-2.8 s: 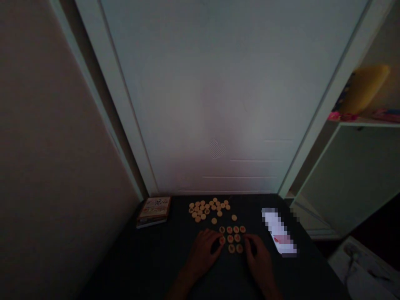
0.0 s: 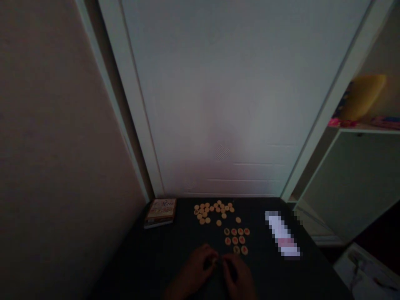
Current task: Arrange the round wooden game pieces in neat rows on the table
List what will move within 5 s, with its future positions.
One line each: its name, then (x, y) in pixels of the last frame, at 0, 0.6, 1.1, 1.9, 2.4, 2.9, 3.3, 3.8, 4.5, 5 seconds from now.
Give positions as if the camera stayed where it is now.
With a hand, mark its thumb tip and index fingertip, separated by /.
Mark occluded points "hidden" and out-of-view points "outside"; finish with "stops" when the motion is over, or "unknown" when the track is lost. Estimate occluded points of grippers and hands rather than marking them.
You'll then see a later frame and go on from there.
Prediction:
round wooden game piece with dark marking: (215, 261) (231, 252) (233, 250) (220, 255) (221, 258) stops
left hand: (215, 263)/(220, 261) (221, 249)/(231, 243) (220, 256)/(233, 245) (221, 257)/(221, 252) (220, 255)/(223, 256) (222, 261)/(224, 254) (223, 266)/(224, 257) (222, 264)/(224, 254) (223, 268)/(226, 258) (223, 266)/(224, 255)
right hand: (224, 263)/(219, 261) (233, 256)/(231, 251) (235, 255)/(232, 250) (223, 255)/(219, 258) (218, 262)/(218, 258) (224, 256)/(219, 258) (223, 256)/(222, 263) (223, 256)/(222, 260) (223, 257)/(223, 263) (224, 258)/(222, 260)

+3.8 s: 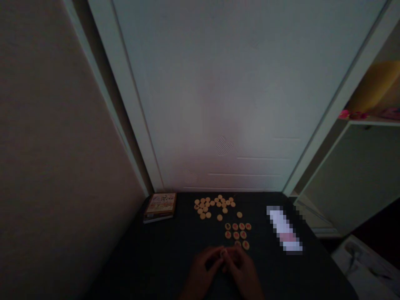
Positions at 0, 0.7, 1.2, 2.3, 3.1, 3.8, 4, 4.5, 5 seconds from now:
round wooden game piece with dark marking: (222, 253) (223, 255) (224, 254) (224, 254) (223, 254) (222, 256) (222, 256) (223, 251) (230, 245)
left hand: (223, 259)/(226, 249) (225, 264)/(227, 253) (224, 262)/(225, 250) (225, 260)/(226, 251) (223, 259)/(226, 249) (223, 261)/(226, 257) (224, 260)/(226, 256) (223, 255)/(224, 248) (228, 251)/(231, 249)
right hand: (225, 252)/(223, 256) (224, 253)/(224, 259) (226, 253)/(223, 255) (226, 254)/(223, 255) (225, 253)/(221, 254) (225, 254)/(223, 258) (226, 254)/(223, 256) (245, 244)/(242, 243) (254, 242)/(252, 240)

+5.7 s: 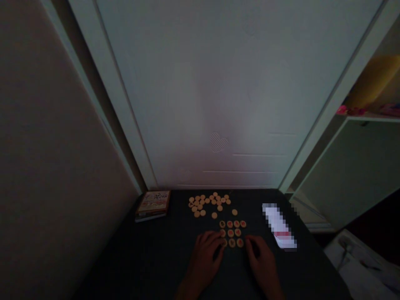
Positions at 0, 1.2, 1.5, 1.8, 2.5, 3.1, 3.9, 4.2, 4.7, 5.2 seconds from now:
round wooden game piece with red marking: (234, 212) (234, 212) (234, 212) (234, 212) (234, 212) (221, 225) (213, 257) (212, 256) stops
left hand: (223, 248)/(229, 244) (222, 249)/(228, 246) (221, 249)/(228, 246) (220, 247)/(225, 243) (203, 246)/(208, 245) (204, 248)/(209, 245) (211, 260)/(214, 254) (212, 261)/(215, 254) (215, 254)/(217, 252) (213, 252)/(212, 255)
right hand: (247, 241)/(245, 240) (247, 242)/(246, 241) (247, 242)/(246, 241) (248, 241)/(246, 239) (235, 214)/(234, 212) (227, 233)/(218, 227) (210, 261)/(209, 256) (213, 257)/(210, 253) (215, 257)/(211, 248) (213, 260)/(212, 250)

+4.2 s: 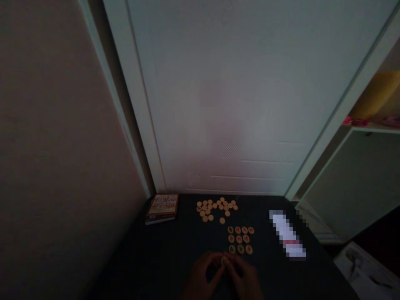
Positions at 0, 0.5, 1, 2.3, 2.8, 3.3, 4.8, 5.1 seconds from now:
left hand: (224, 266)/(226, 259) (226, 258)/(227, 257) (224, 257)/(223, 260) (226, 263)/(228, 257) (226, 268)/(228, 259) (226, 264)/(227, 256) stops

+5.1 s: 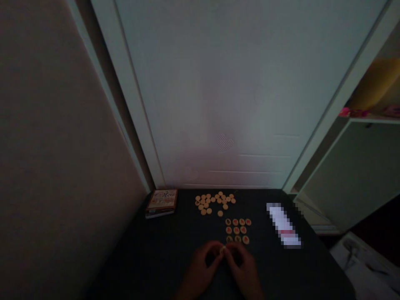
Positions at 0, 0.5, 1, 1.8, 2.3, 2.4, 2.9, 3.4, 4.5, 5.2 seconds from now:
round wooden game piece with red marking: (223, 248) (224, 239) (222, 221) stops
round wooden game piece with dark marking: (220, 213) (220, 213) (220, 213) (220, 213) (220, 213) (220, 213) (217, 232) (223, 252) (222, 248) (223, 251)
left hand: (224, 253)/(225, 249) (225, 239)/(227, 238) (222, 222)/(225, 222) (220, 215)/(221, 217) (221, 214)/(223, 215) (221, 214)/(222, 215) (218, 234)/(221, 227) (224, 251)/(225, 250) (222, 252)/(223, 247) (225, 254)/(225, 250)

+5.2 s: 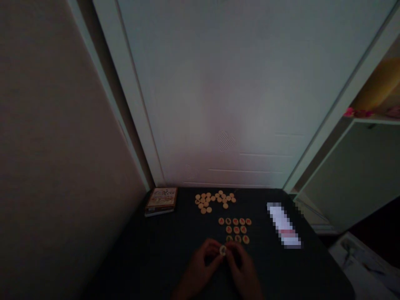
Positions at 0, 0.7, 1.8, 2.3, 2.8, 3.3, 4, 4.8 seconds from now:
left hand: (225, 254)/(225, 250) (226, 257)/(228, 252) (225, 256)/(227, 248) (224, 252)/(223, 247) (221, 249)/(223, 250) stops
right hand: (227, 250)/(224, 248) (227, 250)/(225, 255) (227, 250)/(224, 252) (224, 254)/(222, 248) (221, 257)/(220, 249) stops

